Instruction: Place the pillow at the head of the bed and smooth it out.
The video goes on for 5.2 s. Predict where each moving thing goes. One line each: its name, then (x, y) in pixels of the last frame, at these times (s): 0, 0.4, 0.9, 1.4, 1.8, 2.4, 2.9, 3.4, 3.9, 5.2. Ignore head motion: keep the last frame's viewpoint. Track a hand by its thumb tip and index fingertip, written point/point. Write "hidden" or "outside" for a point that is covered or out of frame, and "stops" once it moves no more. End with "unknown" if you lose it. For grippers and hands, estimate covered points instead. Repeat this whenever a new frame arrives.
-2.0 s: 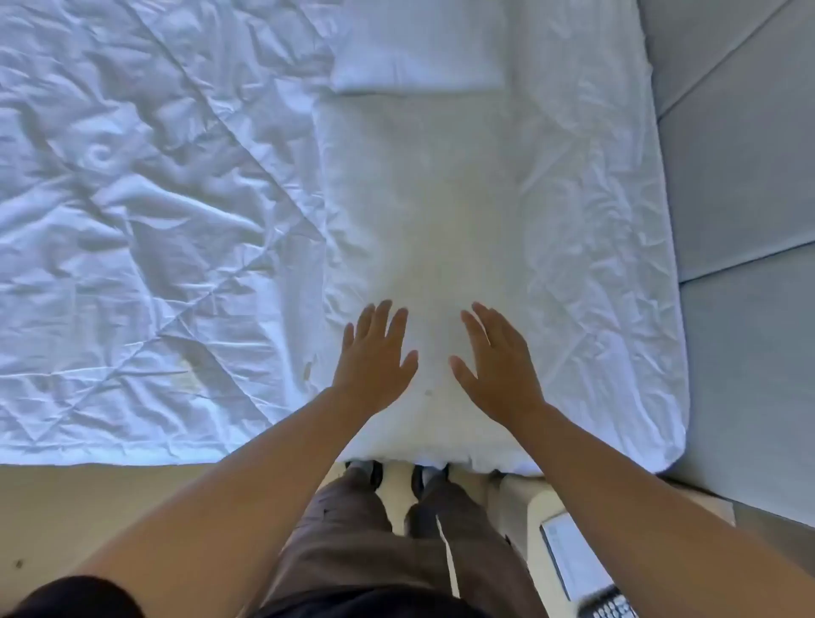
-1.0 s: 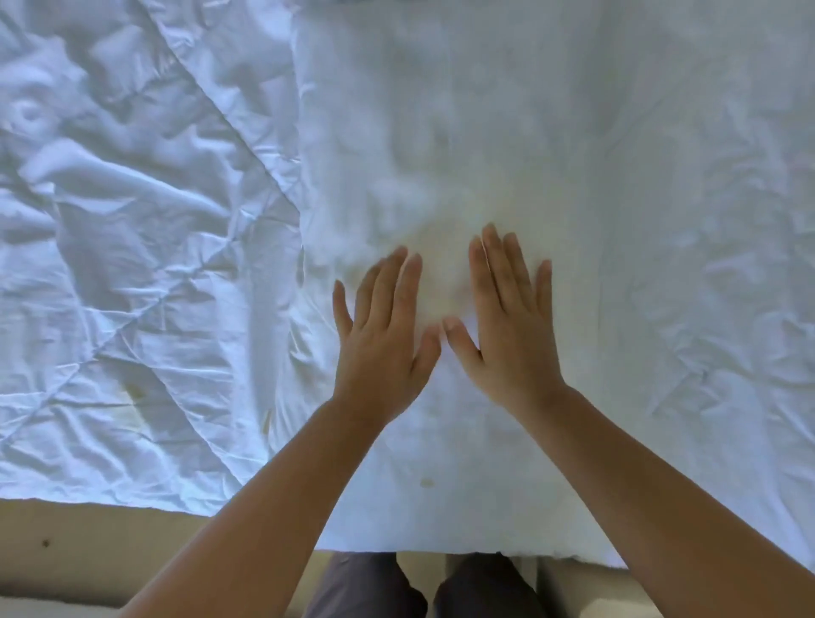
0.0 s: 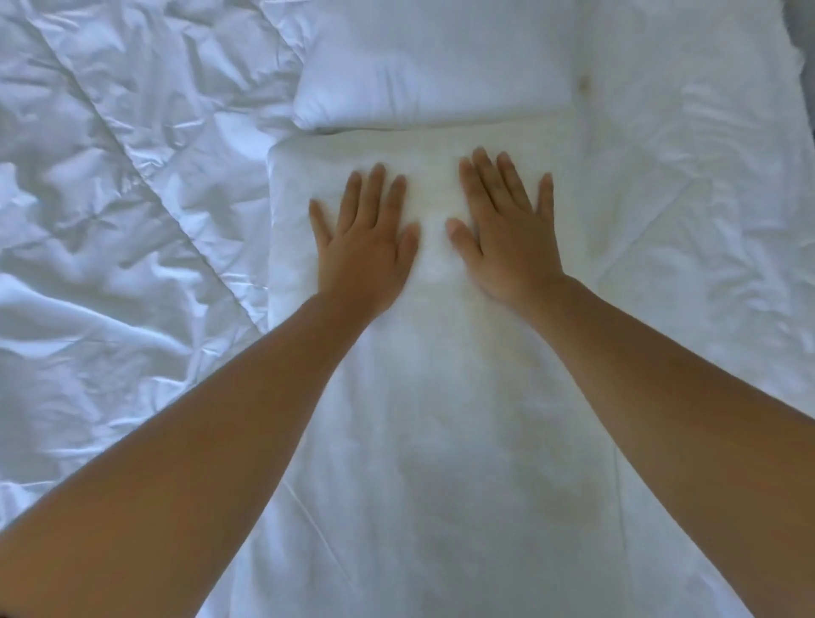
white pillow: (430, 408) (430, 408) (430, 408) (430, 408) (430, 408) (430, 408) (431, 407) (466, 436) outside outside
left hand: (409, 227)/(395, 180) (385, 241)/(361, 193) (387, 240)/(363, 195) (446, 290)/(472, 235) (411, 278)/(438, 224) (573, 384)/(599, 321) (562, 313)/(555, 251) (598, 299)/(583, 208) outside outside
right hand: (456, 218)/(474, 162) (479, 230)/(508, 185) (487, 236)/(530, 206) (468, 433)/(569, 427) (506, 580)/(602, 598) (603, 560)/(649, 561) (585, 552)/(598, 586) outside outside outside

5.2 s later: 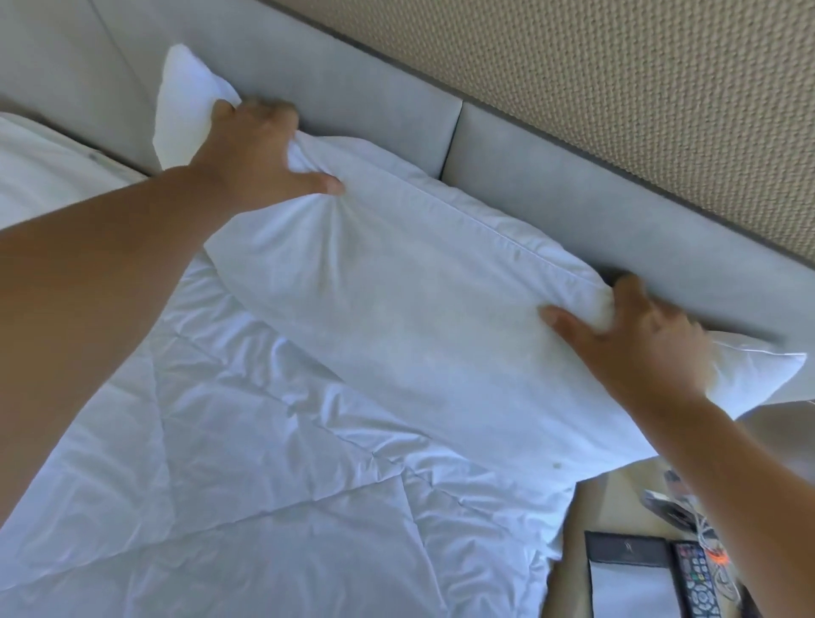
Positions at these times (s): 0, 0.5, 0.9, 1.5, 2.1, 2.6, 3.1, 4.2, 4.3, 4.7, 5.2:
white pillow: (427, 299) (420, 305) (466, 310) (458, 289) (456, 268) (438, 301) (448, 276) stops
left hand: (339, 185)/(279, 145) (384, 354)/(304, 335) (476, 423)/(448, 419) (476, 423)/(441, 439) (531, 418)/(464, 412) (448, 415)/(409, 406) (367, 331)/(319, 321) (254, 274)/(228, 271) (260, 281)/(238, 277) (234, 243)/(210, 235) (277, 273)/(246, 267)
right hand: (548, 310)/(620, 309) (512, 363)/(509, 300) (504, 359)/(486, 291) (503, 347)/(487, 282) (510, 358)/(491, 293) (454, 351)/(423, 291) (327, 270)/(284, 203) (228, 194)/(185, 108) (224, 192)/(186, 114) (223, 187)/(186, 114) (258, 290)/(201, 219)

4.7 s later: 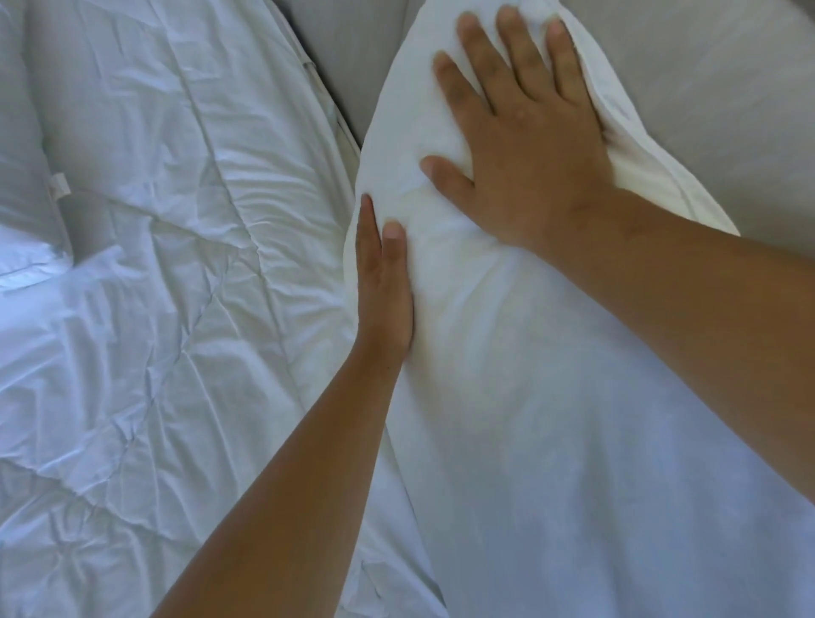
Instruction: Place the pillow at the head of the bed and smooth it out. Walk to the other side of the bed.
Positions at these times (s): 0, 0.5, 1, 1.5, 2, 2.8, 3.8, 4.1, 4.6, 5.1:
white pillow: (573, 382) (573, 382) (573, 382) (554, 418) (562, 442) (599, 526) outside outside outside hidden
left hand: (394, 219)/(368, 193) (423, 288)/(382, 252) outside/(461, 537) outside outside outside outside unknown
right hand: (434, 148)/(457, 38) (389, 295)/(389, 168) (568, 577)/(617, 411) outside outside outside unknown

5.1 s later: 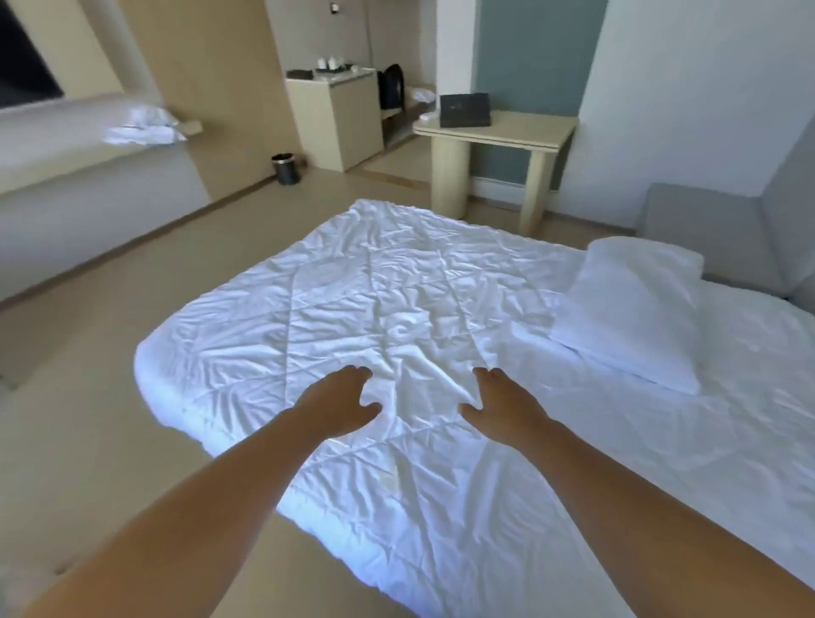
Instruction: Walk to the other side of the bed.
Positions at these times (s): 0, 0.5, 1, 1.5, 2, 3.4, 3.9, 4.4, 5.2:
left hand: (380, 403)/(370, 371) (93, 460)/(76, 435) outside outside (16, 258)/(23, 256) (264, 156)/(272, 158) (333, 146)/(341, 148) (396, 138)/(404, 141) (480, 142)/(490, 146)
right hand: (459, 401)/(475, 375) (180, 411)/(198, 386) (56, 374)/(80, 359) (50, 300)/(67, 295) (65, 254)/(87, 250) (274, 161)/(288, 165) (342, 154)/(351, 160) (397, 149)/(404, 155) (477, 151)/(483, 159)

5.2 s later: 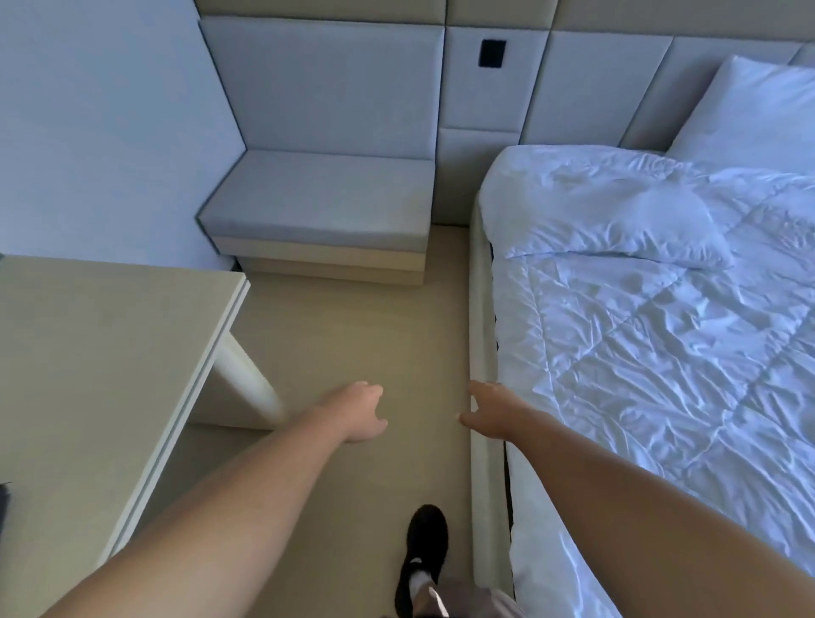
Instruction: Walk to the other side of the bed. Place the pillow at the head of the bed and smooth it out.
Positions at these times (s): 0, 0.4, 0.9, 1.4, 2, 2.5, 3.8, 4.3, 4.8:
left hand: (387, 421)/(374, 397) (423, 297)/(415, 286) (435, 187)/(432, 185) (485, 146)/(484, 148) (554, 156)/(559, 163) (573, 182)/(594, 181) (595, 205)/(614, 202) (600, 210)/(615, 211) (671, 205)/(688, 206)
right hand: (461, 412)/(473, 394) (475, 308)/(484, 301) (476, 194)/(486, 196) (518, 168)/(529, 173) (572, 185)/(582, 198) (571, 197)/(594, 207) (609, 221)/(636, 224) (614, 222)/(640, 230) (678, 209)/(704, 215)

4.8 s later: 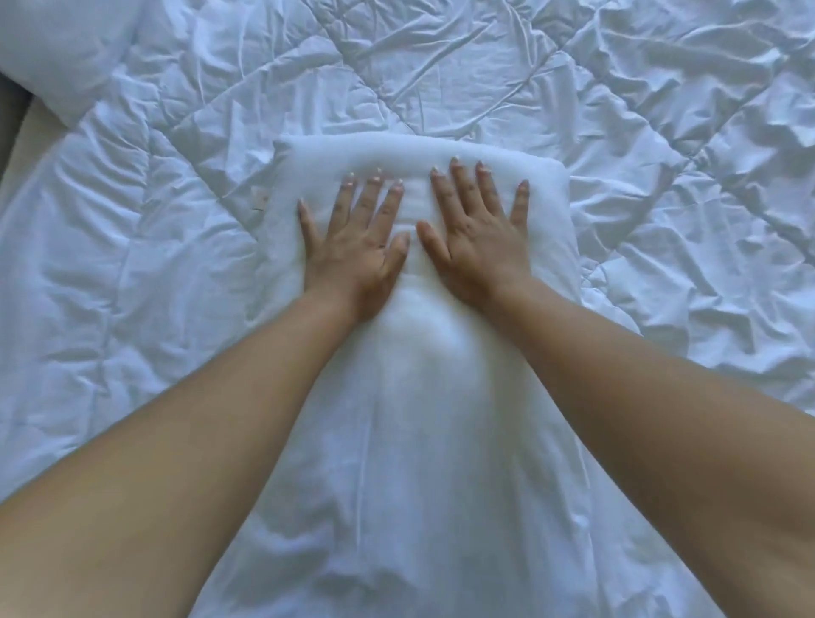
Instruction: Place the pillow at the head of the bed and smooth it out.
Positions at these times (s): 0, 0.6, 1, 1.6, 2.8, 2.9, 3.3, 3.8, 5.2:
white pillow: (414, 408) (414, 408) (414, 408) (414, 408) (394, 464) (390, 467) (376, 473) outside hidden
left hand: (401, 234)/(394, 186) (380, 247)/(363, 199) (380, 231)/(361, 188) (441, 519)/(370, 468) (271, 557)/(225, 535) (275, 564)/(227, 555) (241, 588)/(227, 590) outside unknown
right hand: (425, 223)/(443, 168) (429, 227)/(456, 183) (432, 224)/(456, 177) (377, 305)/(367, 244) (226, 363)/(258, 309) (243, 357)/(270, 299) (257, 362)/(286, 284) outside unknown

